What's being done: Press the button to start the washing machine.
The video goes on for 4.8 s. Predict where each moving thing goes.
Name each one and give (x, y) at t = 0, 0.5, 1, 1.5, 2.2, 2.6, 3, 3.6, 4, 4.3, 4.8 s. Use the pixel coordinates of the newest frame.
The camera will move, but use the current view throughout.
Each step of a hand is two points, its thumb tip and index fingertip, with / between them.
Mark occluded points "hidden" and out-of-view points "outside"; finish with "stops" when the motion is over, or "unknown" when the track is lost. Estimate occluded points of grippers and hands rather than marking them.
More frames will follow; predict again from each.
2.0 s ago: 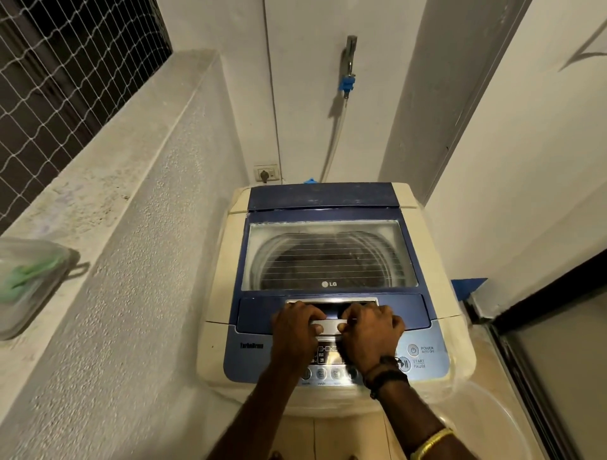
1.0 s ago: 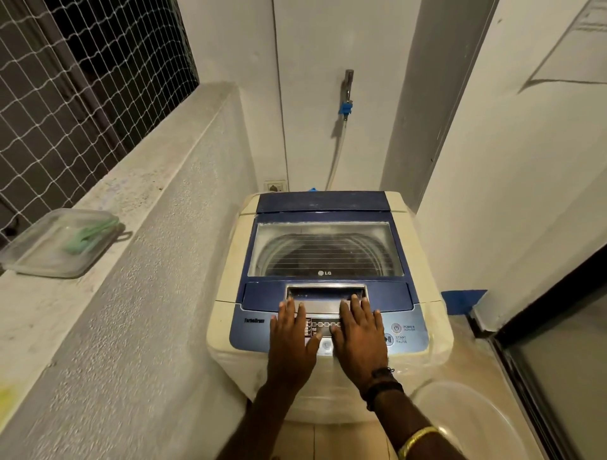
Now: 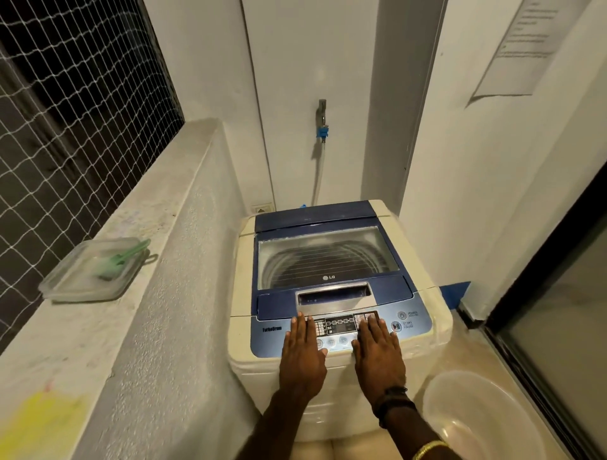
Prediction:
left hand: (324, 343)/(306, 313) (329, 345)/(307, 329) (326, 349)/(305, 329) (322, 346)/(302, 323) (325, 373)/(316, 345) (327, 375)/(318, 346) (329, 378)/(318, 347) (331, 382)/(319, 348) (329, 384)/(320, 350) (327, 387)/(321, 352) (325, 398)/(320, 354)
right hand: (358, 338)/(362, 332) (371, 340)/(384, 333) (377, 337)/(402, 321) (376, 338)/(401, 320) (374, 339)/(403, 318) (372, 338)/(400, 322) (372, 340)/(403, 318) (375, 347)/(398, 328) (378, 354)/(399, 329) (384, 367)/(398, 331) (385, 369)/(398, 333)

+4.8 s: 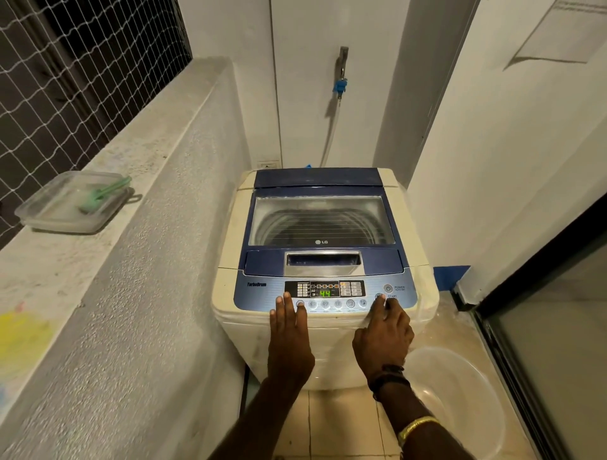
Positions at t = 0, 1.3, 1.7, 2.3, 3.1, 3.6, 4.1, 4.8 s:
left hand: (299, 354)/(301, 314) (297, 346)/(310, 303) (295, 349)/(309, 304) (315, 328)/(292, 294) (319, 312)/(288, 283) (319, 313)/(288, 285) (313, 312)/(287, 283) (311, 312)/(285, 278)
right hand: (362, 336)/(381, 305) (360, 344)/(380, 307) (359, 344)/(380, 308) (365, 338)/(381, 304) (364, 338)/(381, 305) (365, 340)/(380, 307) (361, 309)/(378, 307) (355, 304)/(370, 280)

